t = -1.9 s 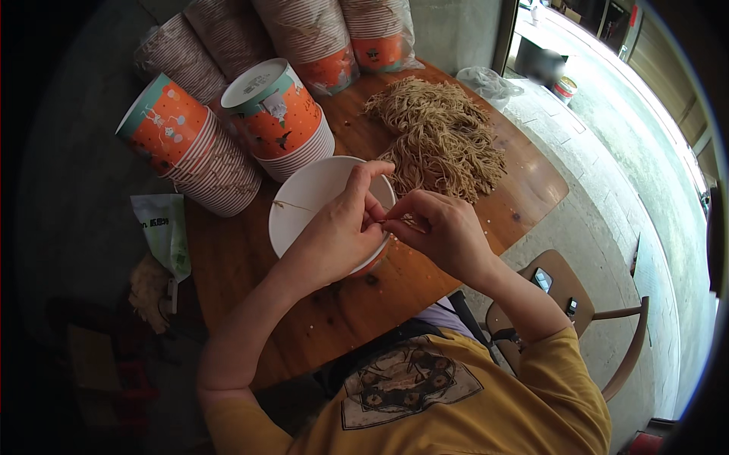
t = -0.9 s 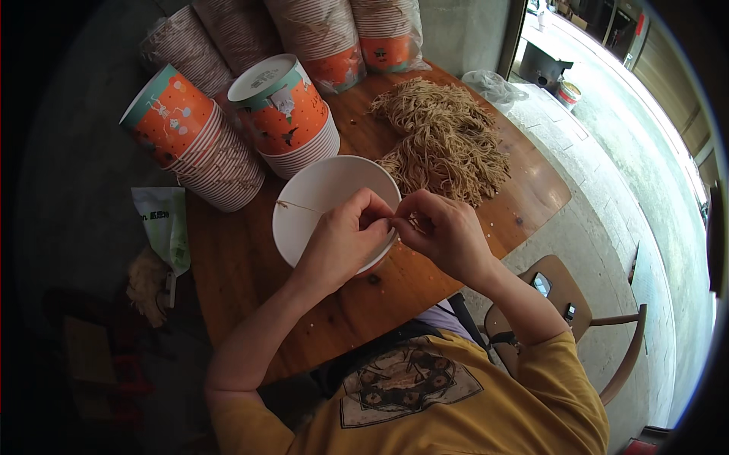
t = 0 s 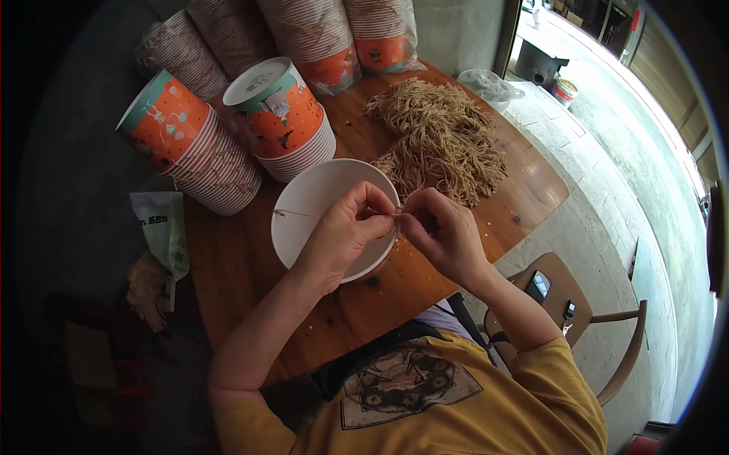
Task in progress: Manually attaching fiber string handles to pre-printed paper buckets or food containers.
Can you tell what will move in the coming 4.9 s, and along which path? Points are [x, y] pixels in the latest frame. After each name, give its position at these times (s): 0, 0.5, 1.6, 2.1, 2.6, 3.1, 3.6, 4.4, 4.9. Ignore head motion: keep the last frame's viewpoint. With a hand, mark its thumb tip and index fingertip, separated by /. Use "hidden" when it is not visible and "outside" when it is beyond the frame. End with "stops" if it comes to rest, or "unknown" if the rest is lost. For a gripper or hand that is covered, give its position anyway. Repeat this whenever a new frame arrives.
left hand: [390, 220]/[390, 210] [392, 214]/[390, 193] [385, 215]/[386, 197] [391, 220]/[389, 198] [395, 220]/[391, 201] [393, 224]/[392, 210] [387, 221]/[387, 216] [392, 218]/[391, 215] [382, 213]/[384, 213]
right hand: [404, 222]/[411, 214] [404, 217]/[408, 213] [410, 216]/[406, 207] [404, 219]/[404, 212] [407, 228]/[408, 219] [408, 221]/[409, 218] [408, 228]/[412, 225] [410, 231]/[411, 230] [414, 229]/[414, 224]

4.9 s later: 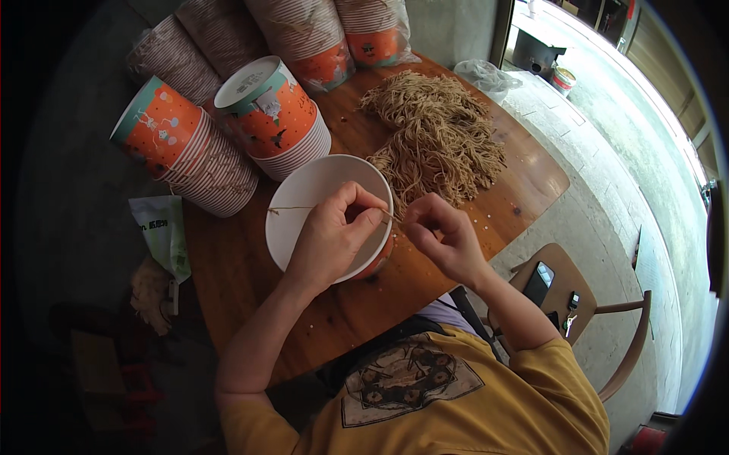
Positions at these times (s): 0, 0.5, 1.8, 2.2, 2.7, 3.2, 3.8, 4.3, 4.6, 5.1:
orange paper bucket: [327, 216] [327, 215] [331, 213] [273, 233] [123, 81] [145, 111] [156, 124] stops
orange paper bucket: [267, 107] [267, 107] [267, 107] [267, 107] [267, 107] [267, 107] [253, 90] [225, 48] [281, 185] [275, 220]
tan fiber string: [388, 215] [387, 214] [391, 230] [281, 164] hidden hidden hidden hidden hidden hidden
left hand: [378, 209]/[380, 209] [378, 214]/[380, 210] [395, 251]/[397, 226] [212, 164]/[218, 142] [82, 133]/[63, 108] [124, 119]/[101, 117] [140, 138]/[112, 143] [218, 102]/[230, 80] [233, 189]/[239, 202] [292, 222]/[280, 229]
right hand: [411, 225]/[411, 220] [408, 225]/[408, 210] [404, 222]/[400, 216] [372, 258]/[342, 166] [139, 30]/[157, 24] [235, 104]/[238, 63] [234, 77]/[231, 62] outside [414, 181]/[409, 173] [397, 220]/[399, 210]

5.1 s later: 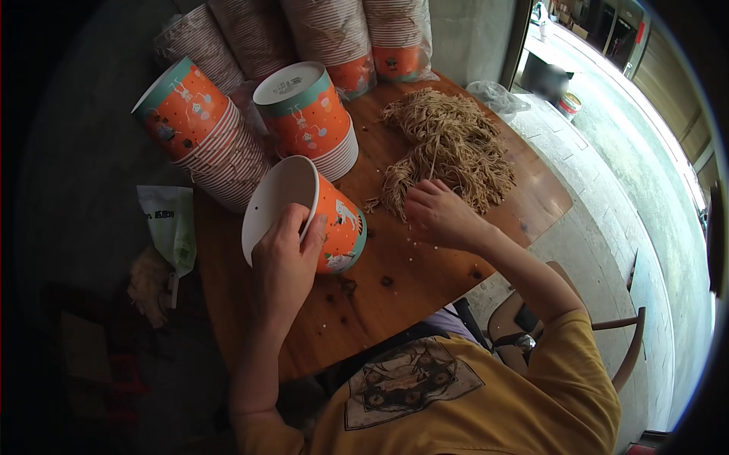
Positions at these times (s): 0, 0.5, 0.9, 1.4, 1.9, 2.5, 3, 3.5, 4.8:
orange paper bucket: [305, 216] [312, 213] [311, 214] [312, 216] [328, 216] [328, 217] [325, 213] [328, 213] [338, 213]
tan fiber string: [431, 174] [338, 275] [369, 226] [354, 236] [370, 243] [378, 260] [370, 238] [372, 234] [392, 200]
left hand: [321, 220]/[308, 225] [351, 235]/[345, 226] [340, 240]/[344, 216] [353, 252]/[360, 222] [367, 249]/[362, 242] [368, 269]/[372, 258] [357, 247]/[359, 223] [355, 241]/[365, 224] [389, 207]/[393, 216]
right hand: [414, 228]/[417, 218] [354, 294]/[352, 290] [376, 228]/[377, 229] [362, 237]/[359, 239] [376, 239]/[371, 247] [386, 257]/[385, 262] [375, 238]/[383, 233] [371, 236]/[382, 228] [380, 178]/[378, 170]

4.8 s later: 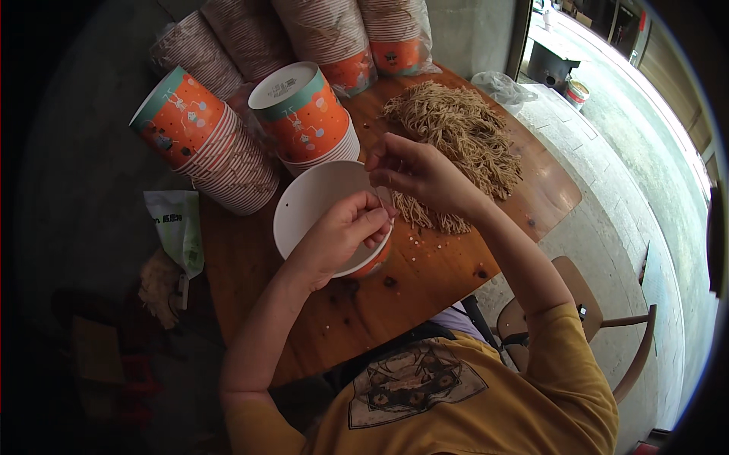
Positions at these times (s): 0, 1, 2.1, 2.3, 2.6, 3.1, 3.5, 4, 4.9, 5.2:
tan fiber string: [388, 200] [386, 208] [383, 212] [387, 215] [388, 214] [387, 214] [392, 215] [394, 213] [391, 215] [399, 213]
left hand: [386, 208]/[390, 217] [378, 216]/[384, 209] [384, 221]/[389, 186] [382, 225]/[388, 199] [380, 221]/[378, 206] [383, 216]/[381, 209] [385, 218]/[384, 196] [388, 213]/[382, 186] stops
right hand: [376, 179]/[374, 170] [397, 223]/[402, 212] [394, 219]/[401, 210] [396, 219]/[402, 210] [395, 220]/[402, 211] [396, 219]/[403, 212] [400, 217]/[407, 210] [404, 217]/[407, 206] [401, 211]/[402, 206] [408, 194]/[403, 208]

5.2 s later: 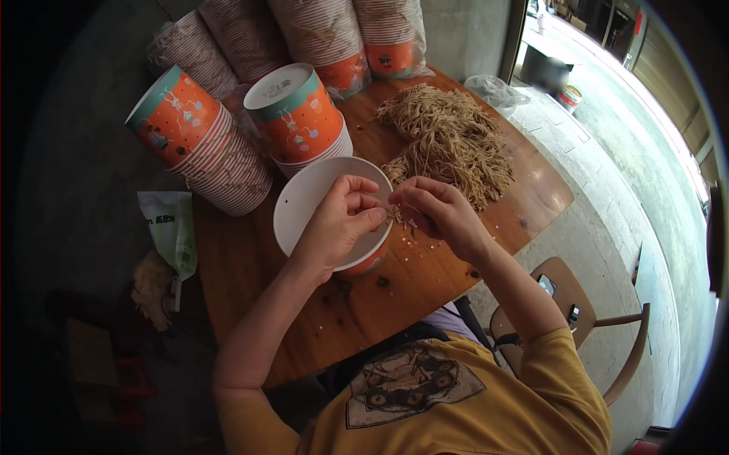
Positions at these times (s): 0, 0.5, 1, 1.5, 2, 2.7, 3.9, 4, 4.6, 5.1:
orange paper bucket: [330, 214] [331, 214] [332, 212] [332, 211] [332, 212] [330, 209] [294, 219] [293, 219] [291, 217] [301, 215]
tan fiber string: [393, 213] [393, 213] [392, 217] [393, 213] [399, 220] [360, 242] [314, 222] [311, 220] [295, 229] [331, 232]
left hand: [383, 210]/[375, 190] [383, 210]/[377, 192] [387, 220]/[383, 193] [378, 213]/[381, 207] [383, 210]/[380, 202] [372, 259]/[372, 236] [307, 241]/[301, 217] [313, 242]/[304, 212] [364, 239]/[363, 234] [327, 239]/[321, 234]
right hand: [403, 194]/[397, 208] [401, 206]/[398, 205] [400, 210]/[401, 210] [405, 211]/[406, 213] [412, 219]/[409, 217] [372, 258]/[366, 245] [437, 158]/[417, 193] [415, 184]/[398, 212] [368, 268]/[373, 268] [363, 241]/[356, 238]

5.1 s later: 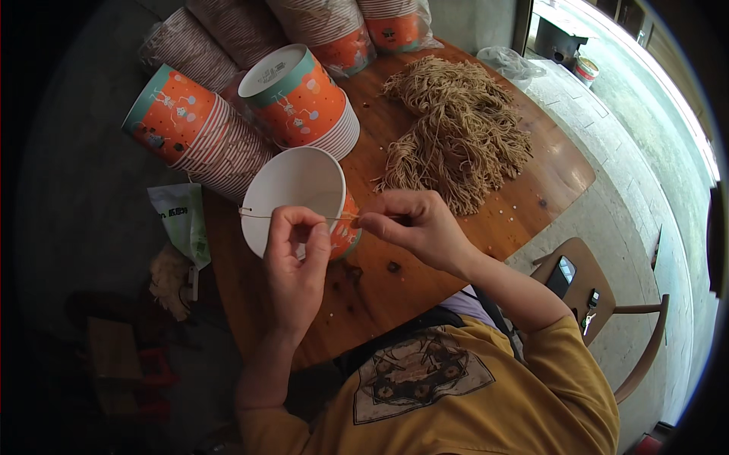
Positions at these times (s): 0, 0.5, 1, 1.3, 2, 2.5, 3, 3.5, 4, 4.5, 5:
orange paper bucket: [300, 204] [302, 202] [313, 210] [312, 212] [313, 208] [319, 215] [320, 213] [317, 223] stops
tan fiber string: [333, 220] [326, 194] [308, 191] [307, 196] [321, 193] [354, 193] [351, 186] [370, 189] [367, 189] [360, 198] [341, 181]
left hand: [328, 228]/[322, 223] [342, 223]/[338, 201] [312, 237]/[321, 191] [319, 242]/[329, 197] [358, 214]/[357, 214] [346, 189]/[351, 190] [366, 205]/[368, 195] [362, 200]/[363, 197] [357, 201]/[358, 198] [348, 205]/[350, 201] [371, 216]/[372, 216]
right hand: [367, 228]/[360, 224] [376, 219]/[373, 214] [351, 216]/[356, 211] [350, 218]/[353, 210] [374, 229]/[373, 216] [370, 214]/[375, 200] [366, 191]/[367, 194] [393, 205]/[391, 207] [386, 211]/[384, 211] [398, 197]/[392, 195] [361, 172]/[355, 164]

